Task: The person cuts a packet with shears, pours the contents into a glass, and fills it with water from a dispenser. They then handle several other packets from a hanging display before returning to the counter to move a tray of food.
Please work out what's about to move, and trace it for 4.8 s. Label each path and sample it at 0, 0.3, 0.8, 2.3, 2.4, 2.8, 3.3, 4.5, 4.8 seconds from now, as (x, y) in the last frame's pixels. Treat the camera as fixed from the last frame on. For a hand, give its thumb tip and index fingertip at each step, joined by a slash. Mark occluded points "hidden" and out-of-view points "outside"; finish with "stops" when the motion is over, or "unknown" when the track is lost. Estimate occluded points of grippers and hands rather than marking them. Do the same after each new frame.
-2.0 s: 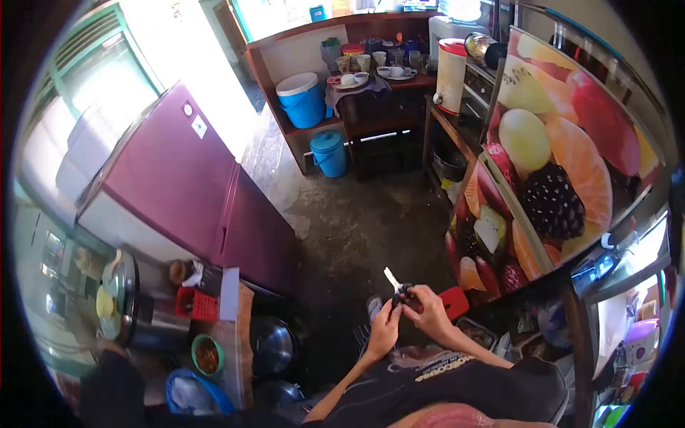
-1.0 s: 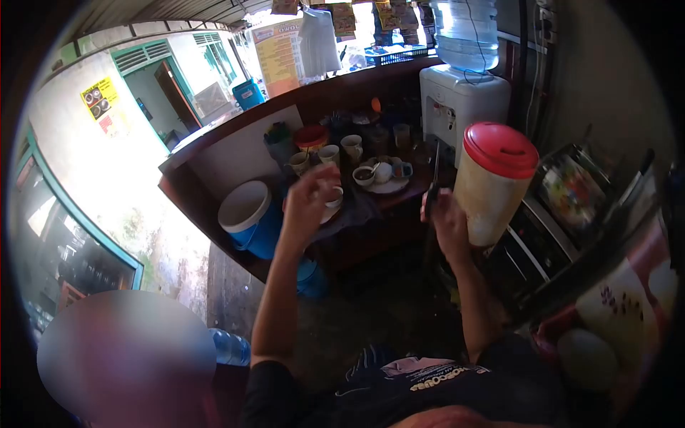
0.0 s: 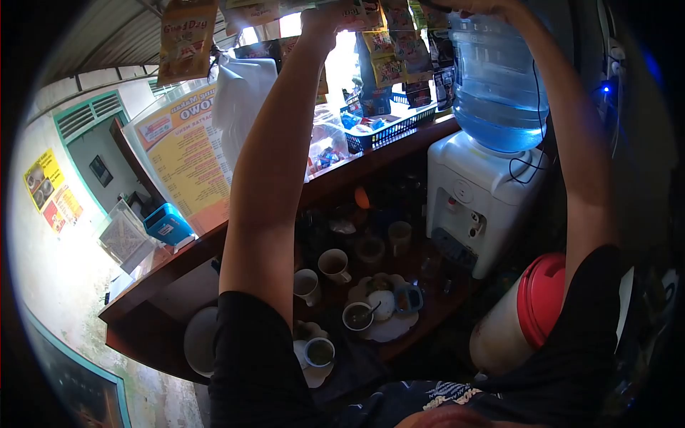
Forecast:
black-handled scissors: (418, 8) (394, 2) outside hidden hidden hidden hidden (435, 386) (427, 384)
colourful drink powder sachet: (348, 13) (351, 16) (330, 23) (327, 20) (331, 22) (320, 65) (301, 162) (406, 371) (403, 376)
left hand: (353, 11)/outside (344, 9)/(347, 4) (336, 13)/(339, 7) (339, 8)/(343, 2) (340, 7)/(349, 5) unknown
right hand: (431, 4)/(443, 5) outside (404, 1)/outside outside/(357, 0) outside unknown

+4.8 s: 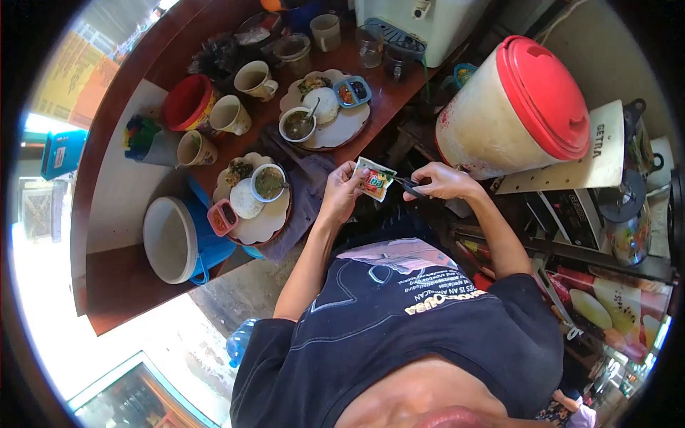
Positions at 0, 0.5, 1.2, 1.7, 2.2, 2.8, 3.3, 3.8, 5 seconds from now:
black-handled scissors: (407, 185) (343, 183) (360, 166) (354, 151) stops
colourful drink powder sachet: (374, 180) (326, 195) (322, 202) (326, 156) (374, 47) (381, 18) (373, 22) (367, 28) (451, 26)
clear glass mug with orange print: (370, 47) (370, 47) (370, 47) (370, 47) (370, 47) (370, 47) (370, 47) (370, 47) (410, 20)
left hand: (367, 169)/(366, 171) (317, 187)/(319, 188) (314, 193)/(314, 195) (314, 153)/(311, 155) (360, 46)/(359, 42) (363, 17)/(370, 5) (359, 23)/(362, 20) (354, 33)/(352, 30) (402, 19)/(396, 26)
right hand: (407, 198)/(420, 196) (343, 195)/(357, 190) (367, 173)/(371, 163) (362, 148)/(362, 147) (376, 57)/(371, 50) (387, 24)/(390, 20) (377, 27)/(376, 21) (377, 29)/(375, 30) (451, 33)/(451, 27)

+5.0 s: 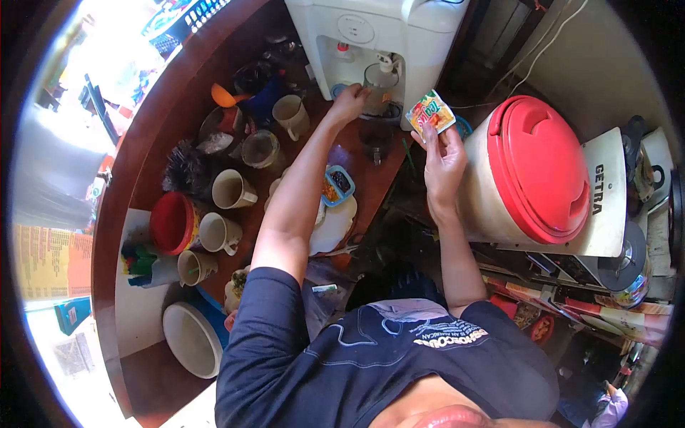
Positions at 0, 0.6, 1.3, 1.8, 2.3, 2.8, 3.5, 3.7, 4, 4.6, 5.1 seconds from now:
colourful drink powder sachet: (430, 113) (342, 269) (397, 272) hidden hidden hidden hidden hidden hidden hidden hidden
clear glass mug with orange print: (379, 88) (387, 106) (386, 97) (388, 93) (384, 87) stops
right hand: (431, 125)/(430, 113) (347, 274)/(345, 266) (394, 276)/(392, 270) (431, 242)/(434, 240) (433, 302)/(436, 300) (441, 285)/(441, 284) (440, 289)/(438, 288) stops

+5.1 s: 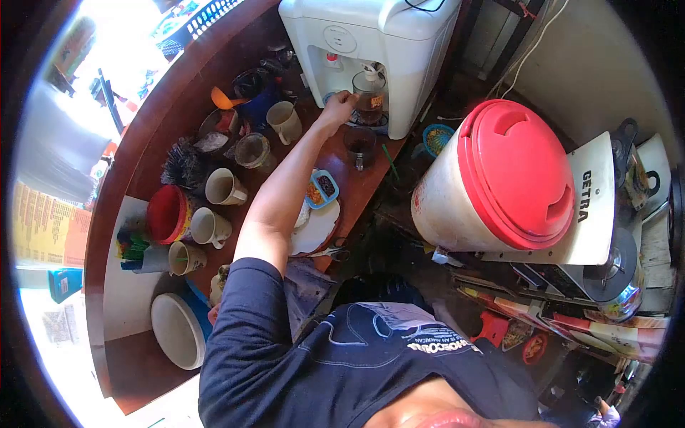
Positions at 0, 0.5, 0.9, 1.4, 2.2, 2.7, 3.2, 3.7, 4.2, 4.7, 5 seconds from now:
clear glass mug with orange print: (369, 96) (369, 96) (369, 97) (368, 98) (351, 102) (325, 137) (314, 132) stops
left hand: (359, 92)/(355, 105) (359, 93)/(356, 105) (359, 95)/(358, 104) (359, 94)/(356, 106) (342, 106)/(342, 114) (319, 140)/(319, 142) (310, 143)/(311, 146) (308, 156)/(304, 151) (324, 245)/(328, 235) (315, 305)/(322, 301) (315, 308)/(322, 305)
right hand: (427, 301)/(424, 300) (428, 303)/(424, 302) (430, 300)/(424, 299) (429, 299)/(425, 300) (428, 301)/(429, 304) (288, 104)/(289, 99) (275, 107)/(278, 104) (283, 99)/(281, 97) (310, 125)/(310, 123) (312, 117)/(311, 117) (314, 115)/(314, 117)

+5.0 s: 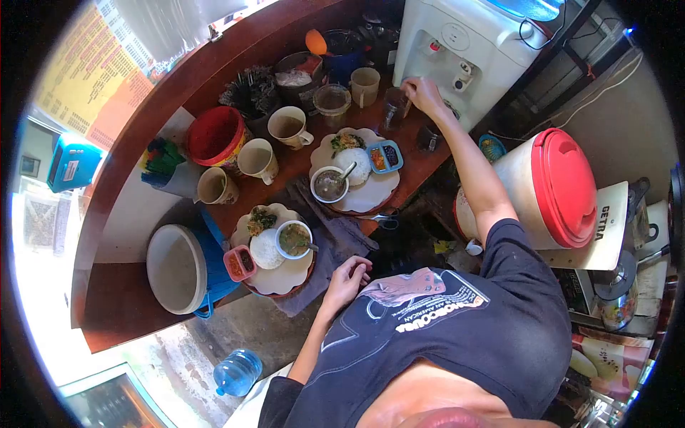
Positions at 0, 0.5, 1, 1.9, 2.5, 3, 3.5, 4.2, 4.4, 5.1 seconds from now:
black-handled scissors: (381, 218) (381, 218) (381, 218) (381, 218) (381, 218) (389, 217) (447, 181) (596, 194) (590, 187) (587, 148)
left hand: (365, 265)/(370, 265) (362, 269)/(367, 269) (356, 268)/(361, 268) (343, 279)/(350, 279) (344, 290)/(348, 290) (346, 296)/(351, 296) (377, 287)/(383, 288) (393, 285)/(397, 287) (394, 285)/(398, 286) (381, 287)/(387, 286)
right hand: (407, 89)/(406, 90) (408, 90)/(406, 91) (416, 89)/(413, 89) (414, 70)/(412, 63) (409, 207)/(409, 201) (397, 224)/(398, 213) (463, 201)/(470, 190) (597, 206)/(604, 208) (592, 199)/(595, 202) (592, 161)/(597, 160)

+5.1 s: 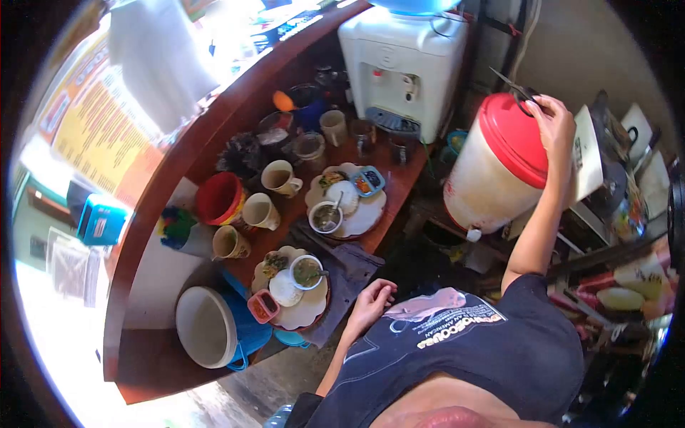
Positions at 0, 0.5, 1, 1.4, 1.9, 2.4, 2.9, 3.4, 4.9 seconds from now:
black-handled scissors: (518, 91) (300, 14) hidden hidden hidden hidden hidden hidden hidden
left hand: (389, 287)/(396, 287) (361, 308)/(366, 305) (358, 313)/(363, 309) (360, 316)/(365, 312) (376, 307)/(386, 317) (394, 340)/(399, 332) (313, 387)/(321, 374) (224, 415)/(234, 408) (154, 377)/(156, 371)
right hand: (528, 99)/(533, 97) (291, 15)/(303, 13) (271, 19)/(283, 9) (336, 89)/(325, 85) (367, 233)/(383, 255) (344, 286)/(360, 296) (258, 327)/(274, 341) (206, 364)/(219, 372) (220, 373)/(227, 371)

